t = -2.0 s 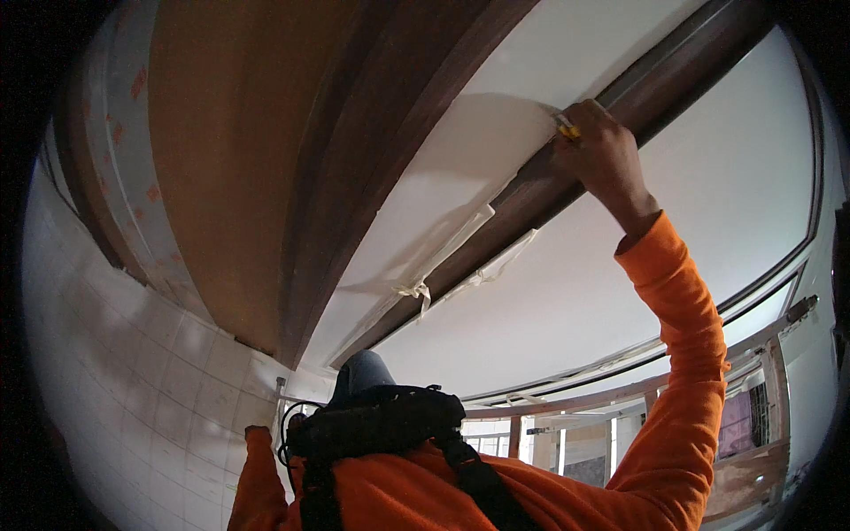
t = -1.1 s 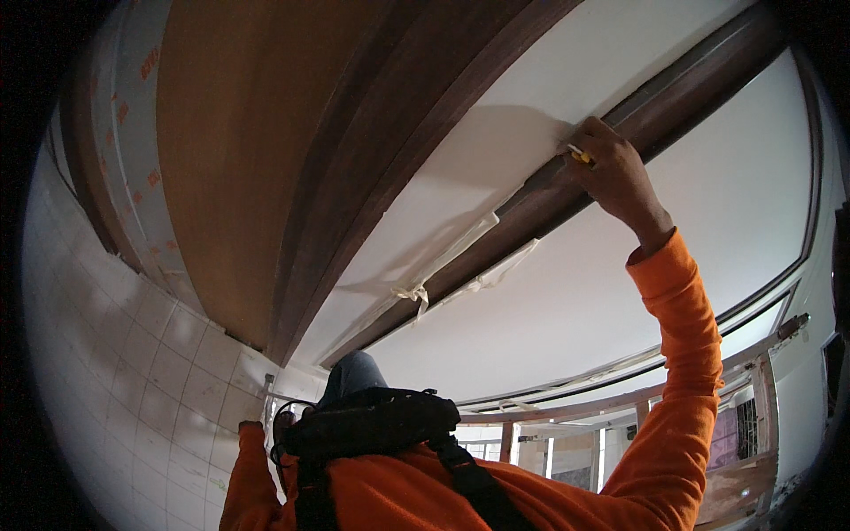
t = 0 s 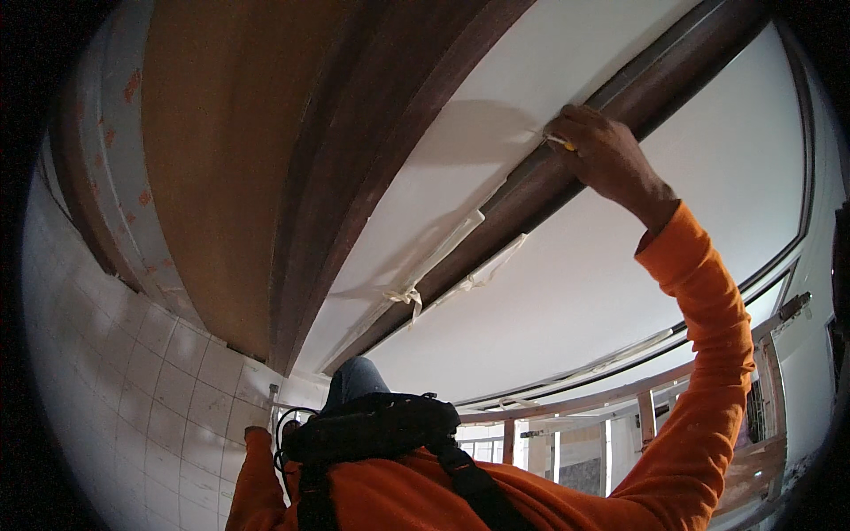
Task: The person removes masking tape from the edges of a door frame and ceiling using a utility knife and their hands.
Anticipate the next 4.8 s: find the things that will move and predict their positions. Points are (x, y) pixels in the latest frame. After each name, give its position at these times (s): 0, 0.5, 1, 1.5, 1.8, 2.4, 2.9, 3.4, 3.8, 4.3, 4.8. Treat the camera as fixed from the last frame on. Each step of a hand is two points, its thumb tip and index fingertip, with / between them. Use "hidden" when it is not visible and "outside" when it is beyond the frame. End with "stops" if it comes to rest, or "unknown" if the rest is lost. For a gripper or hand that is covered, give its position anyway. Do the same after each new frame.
yellow and black utility knife: (567, 143) (539, 129) (566, 135) (546, 127) (589, 141) (541, 140) (553, 138) (584, 121) (554, 141) (558, 140) (559, 127)
right hand: (562, 147)/(556, 130) (543, 139)/(543, 117) (553, 132)/(557, 126) (546, 133)/(547, 114) (571, 145)/(571, 128) (555, 139)/(542, 131) (549, 138)/(546, 129) (570, 123)/(566, 112) (553, 139)/(541, 127) (559, 140)/(543, 124) (547, 130)/(544, 122)

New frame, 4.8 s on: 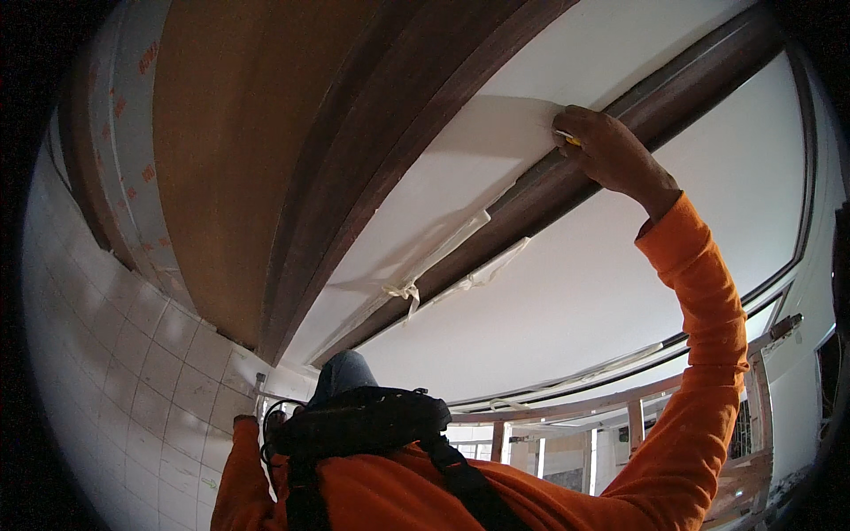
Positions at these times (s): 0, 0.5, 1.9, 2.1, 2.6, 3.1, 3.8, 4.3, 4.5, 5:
yellow and black utility knife: (572, 139) (588, 130) (388, 305) (392, 312) (492, 298) (493, 287) (433, 281) (486, 194) (484, 195) (455, 222)
left hand: (258, 425)/(255, 424) (257, 426)/(255, 426) (334, 338)/(334, 331) (304, 323)/(298, 313) (250, 304)/(245, 305) (284, 323)/(275, 302) (432, 295)/(425, 271) (480, 211)/(486, 180) (477, 212)/(485, 180) (441, 239)/(452, 213)
right hand: (561, 141)/(559, 134) (571, 136)/(575, 130) (367, 301)/(376, 303) (373, 306)/(381, 305) (508, 252)/(493, 250) (514, 239)/(486, 241) (515, 270)/(499, 272) (486, 307)/(472, 322) (487, 318)/(475, 332) (490, 321)/(474, 334)

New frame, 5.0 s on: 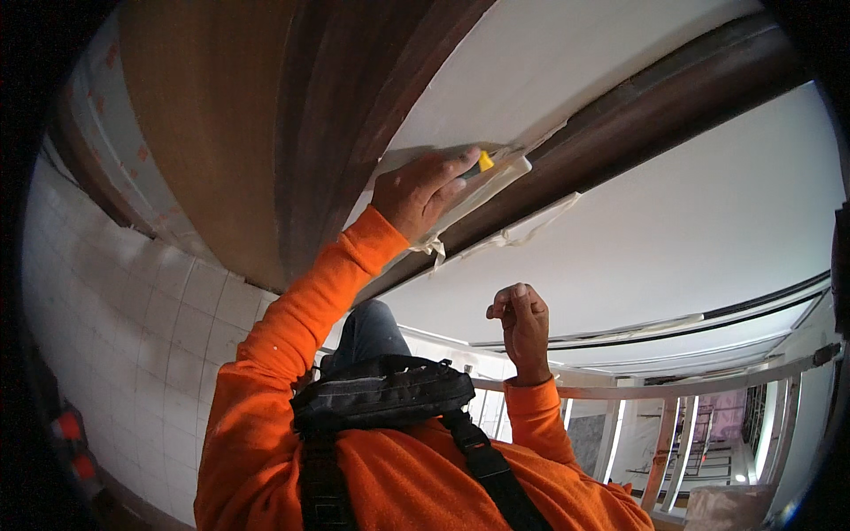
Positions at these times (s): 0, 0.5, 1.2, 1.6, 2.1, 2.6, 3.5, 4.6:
yellow and black utility knife: (478, 165) (436, 201) (399, 238) (507, 123) (499, 145) (376, 263) (538, 279) (516, 307)
left hand: (460, 186)/(474, 153) (425, 218)/(434, 196) (401, 254)/(400, 219) (508, 146)/(520, 98) (482, 167)/(499, 130) (361, 281)/(374, 268) (538, 179)/(519, 163) (539, 117)/(530, 112)
right hand: (522, 285)/(502, 300) (518, 286)/(496, 300) (500, 284)/(480, 296) (509, 299)/(491, 308) (506, 300)/(488, 310) (513, 305)/(495, 311) (574, 250)/(546, 233) (531, 282)/(508, 275)

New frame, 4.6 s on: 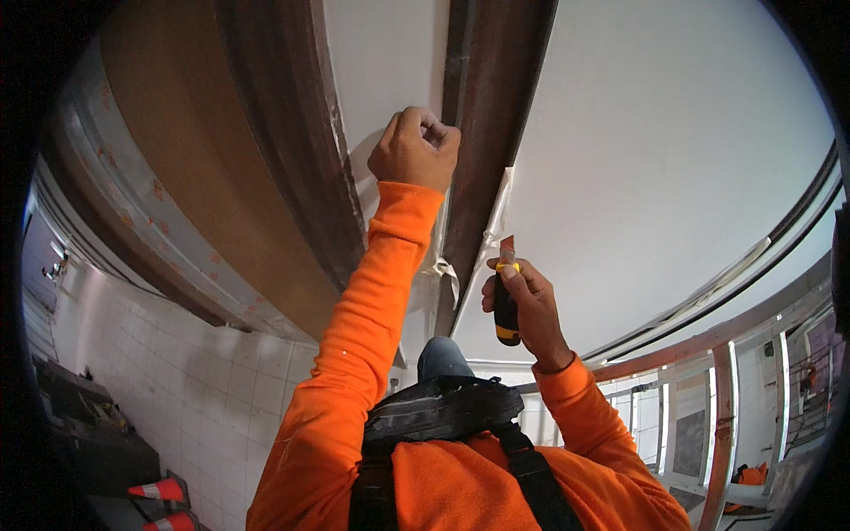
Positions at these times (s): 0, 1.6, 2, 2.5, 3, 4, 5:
yellow and black utility knife: (506, 295) (515, 332) (486, 225) (441, 219) (393, 291) (472, 324) (481, 315)
long knotted strip of masking tape: (440, 239) (476, 219) (479, 218) (413, 228) (402, 258) (432, 262) (441, 270)
left hand: (443, 127)/(432, 128) (393, 292)/(388, 291) (394, 306)/(392, 302) (384, 224)/(396, 225) (392, 237)/(400, 239) (441, 182)/(436, 180) (434, 180)/(426, 180)
right hand: (510, 266)/(491, 267) (506, 299)/(501, 303) (465, 201)/(472, 204) (415, 208)/(422, 216) (379, 294)/(389, 293) (448, 327)/(457, 325) (457, 320)/(463, 319)

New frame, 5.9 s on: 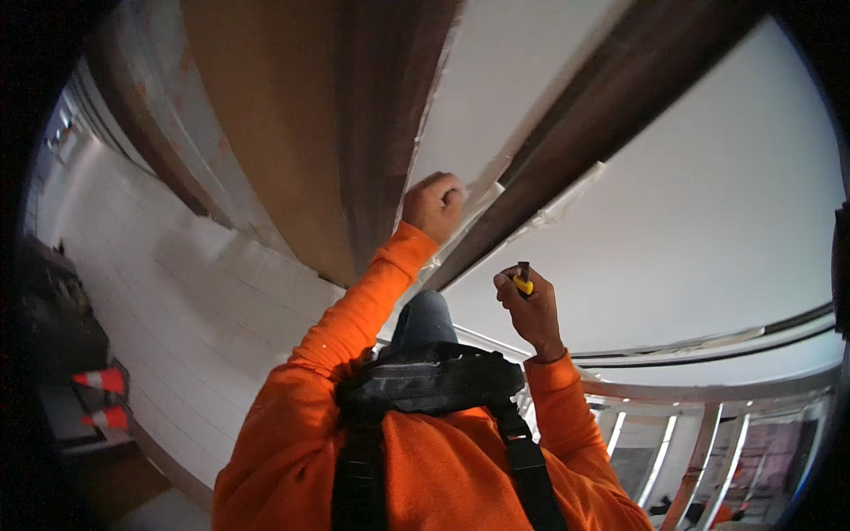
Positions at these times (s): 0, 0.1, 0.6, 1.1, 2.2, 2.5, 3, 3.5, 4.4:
yellow and black utility knife: (523, 283) (528, 289) (512, 302) (509, 305) (510, 302) (508, 303) (502, 270) (517, 237) (521, 235)
long knotted strip of masking tape: (471, 215) (491, 199) (426, 243) (439, 236) (406, 260) (406, 260) (473, 215) (481, 217) (486, 221)
left hand: (456, 191)/(460, 189) (471, 204)/(474, 203) (509, 191)/(506, 183) (531, 177)/(523, 173) (528, 172)/(525, 163) (527, 168)/(523, 164) (452, 232)/(454, 227) (452, 243)/(454, 243) (451, 262)/(454, 261)
right hand: (502, 278)/(502, 285) (507, 279)/(507, 287) (510, 267)/(502, 275) (503, 272)/(499, 287) (496, 277)/(492, 285) (496, 278)/(492, 285) (522, 215)/(506, 228) (541, 170)/(509, 178) (535, 171)/(518, 183)

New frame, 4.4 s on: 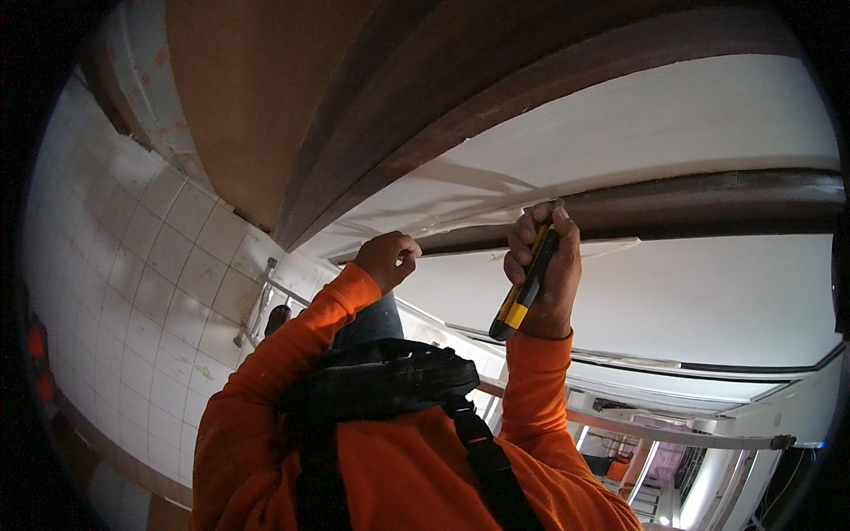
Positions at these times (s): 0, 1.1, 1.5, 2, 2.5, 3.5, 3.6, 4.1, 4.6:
yellow and black utility knife: (529, 276) (524, 278) (523, 277) (500, 269) (490, 301) (483, 309) (481, 310) (420, 278) (457, 250)
long knotted strip of masking tape: (465, 220) (484, 216) (528, 205) (534, 202) (505, 216) (507, 238) (498, 249) (474, 241) (481, 225)
left hand: (413, 255)/(414, 252) (461, 235)/(455, 233) (519, 209)/(527, 200) (500, 202)/(516, 190) (490, 215)/(484, 210) (491, 262)/(484, 255) (481, 259)/(475, 260) (400, 252)/(388, 261) (447, 254)/(446, 233)
right hand: (565, 212)/(542, 217) (553, 218)/(523, 219) (551, 214)/(525, 217) (528, 201)/(503, 218) (505, 250)/(477, 253) (507, 292)/(493, 277) (502, 294)/(492, 280) (436, 270)/(433, 263) (477, 259)/(464, 248)

